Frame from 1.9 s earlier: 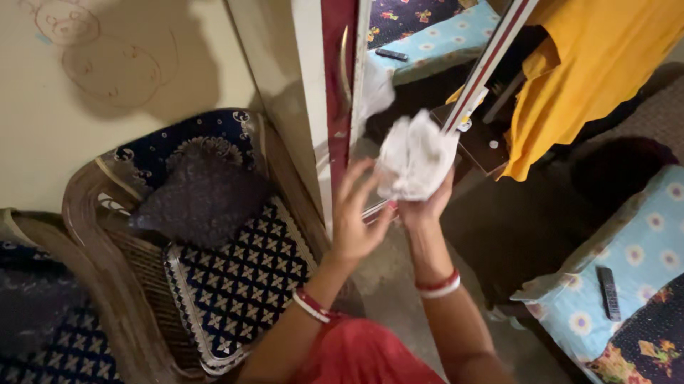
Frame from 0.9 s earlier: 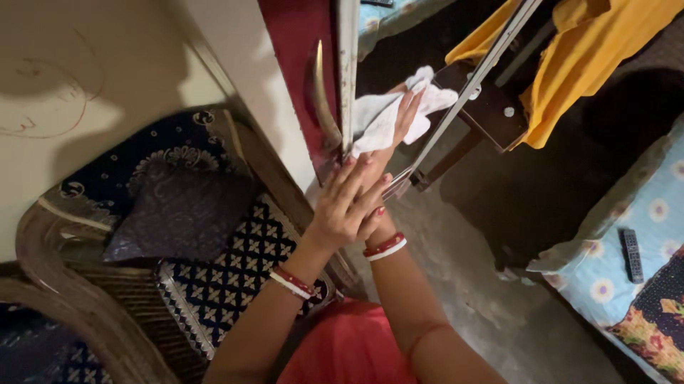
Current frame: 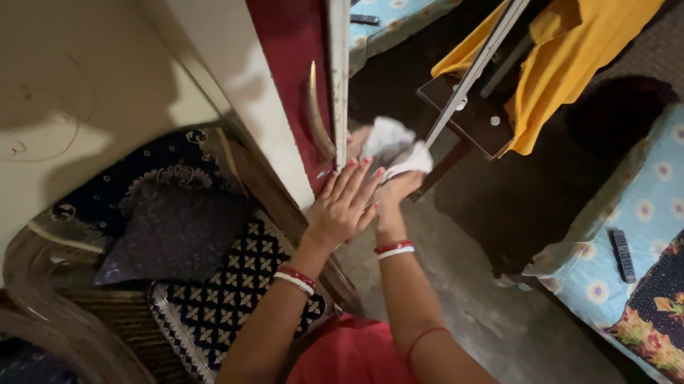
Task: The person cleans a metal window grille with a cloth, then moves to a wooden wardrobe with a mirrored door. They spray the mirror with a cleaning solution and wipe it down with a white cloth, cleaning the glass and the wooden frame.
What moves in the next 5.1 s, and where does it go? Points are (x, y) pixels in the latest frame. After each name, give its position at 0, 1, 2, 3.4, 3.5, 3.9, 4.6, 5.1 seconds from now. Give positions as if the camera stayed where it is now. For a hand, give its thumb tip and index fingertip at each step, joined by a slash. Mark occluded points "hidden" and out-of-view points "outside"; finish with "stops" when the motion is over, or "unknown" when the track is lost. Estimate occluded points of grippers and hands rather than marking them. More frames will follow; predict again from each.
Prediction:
white cloth: (408, 160) (462, 61) (423, 146) (358, 200) (359, 192) (388, 134) (385, 178) (376, 201)
left hand: (377, 200)/(379, 170) (382, 197)/(388, 174) (372, 223)/(378, 209) (336, 246)/(340, 232) (332, 246)/(337, 231) (332, 254)/(328, 223) (368, 226)/(360, 203) (370, 227)/(361, 206)
right hand: (406, 159)/(397, 150) (448, 71)/(480, 47) (409, 153)/(424, 142) (361, 192)/(350, 191) (360, 188)/(353, 184) (359, 164)/(387, 134) (368, 187)/(378, 174) (354, 200)/(352, 195)

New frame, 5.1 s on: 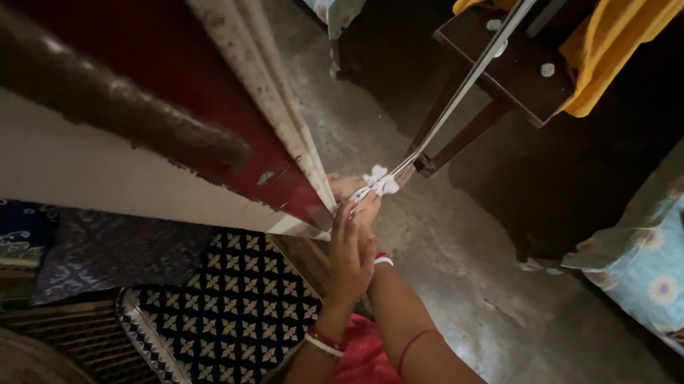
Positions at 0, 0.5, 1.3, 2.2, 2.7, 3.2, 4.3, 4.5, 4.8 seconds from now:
white cloth: (382, 185) (416, 133) (445, 85) (418, 107) (445, 70) outside (459, 64) outside outside
left hand: (372, 235)/(359, 206) (378, 248)/(370, 216) (391, 217)/(377, 171) (346, 180)/(366, 148) (349, 179)/(367, 145) (360, 191)/(357, 163) (350, 175)/(365, 144) (355, 179)/(363, 146) (353, 178)/(366, 150)
right hand: (354, 186)/(352, 178) (405, 145)/(416, 126) (422, 112)/(451, 80) (403, 138)/(424, 98) (439, 94)/(472, 45) (329, 50)/outside (469, 58)/(483, 37) outside unknown

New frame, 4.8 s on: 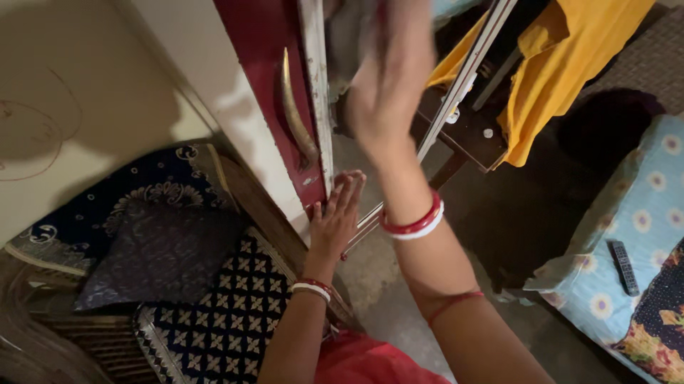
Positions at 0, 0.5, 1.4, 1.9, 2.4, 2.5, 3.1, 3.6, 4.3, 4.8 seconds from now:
white cloth: (374, 27) (372, 122) (440, 77) (409, 149) (393, 115) (376, 90) (382, 165) (398, 178) (363, 222) (346, 229)
left hand: (352, 203)/(362, 182) (356, 218)/(355, 192) (352, 200)/(360, 178) (349, 197)/(364, 175) (350, 220)/(352, 197) (341, 227)/(335, 209) (335, 255)/(333, 235) (352, 257)/(349, 233) (343, 267)/(330, 239) (342, 276)/(324, 244)
right hand: (385, 31)/outside (346, 160)/(343, 125) (422, 94)/(447, 61) (407, 153)/(424, 140) (385, 132)/(410, 104) (361, 137)/(384, 99) (365, 189)/(380, 163) (392, 187)/(408, 173) (359, 223)/(360, 217) (347, 217)/(339, 218)

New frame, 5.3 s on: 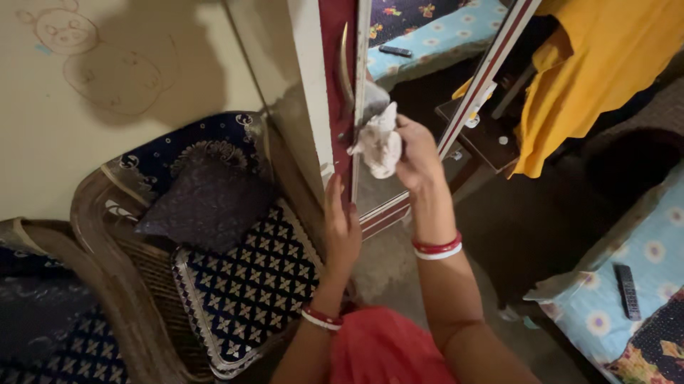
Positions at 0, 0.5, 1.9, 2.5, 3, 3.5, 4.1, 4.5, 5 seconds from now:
white cloth: (379, 144) (418, 191) outside (425, 13) outside outside (478, 25) (427, 114) outside
left hand: (352, 205)/(339, 177) (386, 176)/(390, 168) outside outside outside outside outside outside outside
right hand: (390, 129)/(377, 115) (442, 183)/(425, 167) outside (375, 55)/(391, 15) outside outside (429, 20)/(511, 2) (428, 97)/(455, 98) outside

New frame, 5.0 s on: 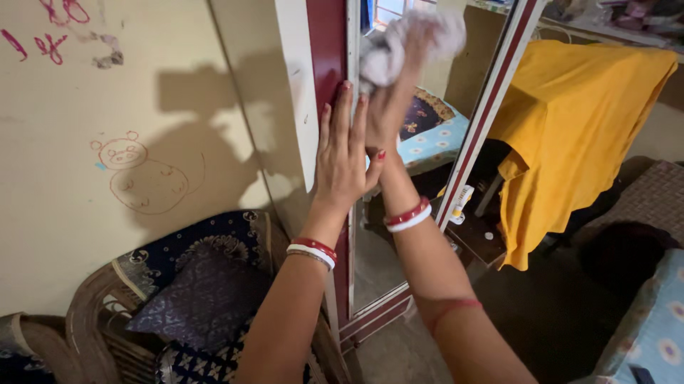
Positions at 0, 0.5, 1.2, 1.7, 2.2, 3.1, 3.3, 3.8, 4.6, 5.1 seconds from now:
white cloth: (417, 43) (420, 115) (428, 208) outside (450, 81) (375, 201) (381, 143) outside (462, 81) (427, 195)
left hand: (382, 145)/(359, 95) (389, 142)/(375, 96) (390, 139)/(377, 89) (389, 138)/(378, 88) (389, 144)/(366, 95) (388, 148)/(366, 96) (387, 149)/(363, 98) (393, 145)/(379, 94) (395, 141)/(387, 93) (394, 143)/(388, 96)
right hand: (383, 73)/(412, 39) (389, 138)/(423, 111) (427, 201)/(444, 200) (487, 6)/outside unknown

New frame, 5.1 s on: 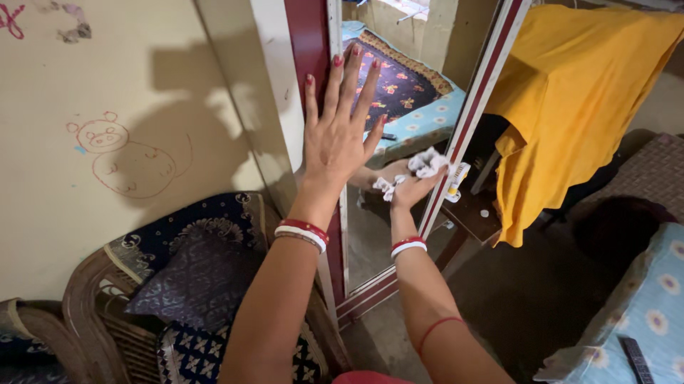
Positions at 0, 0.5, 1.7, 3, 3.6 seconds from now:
white cloth: (420, 171) (402, 58) (407, 205) (358, 277) (383, 177)
left hand: (383, 117)/(374, 64) (379, 122)/(369, 71) (366, 272)/(365, 250) (346, 301)/(332, 277) (331, 270)/(307, 238)
right hand: (421, 174)/(444, 164) (383, 125)/(400, 65) (396, 212)/(419, 204) (355, 271)/(352, 270) (358, 196)/(378, 172)

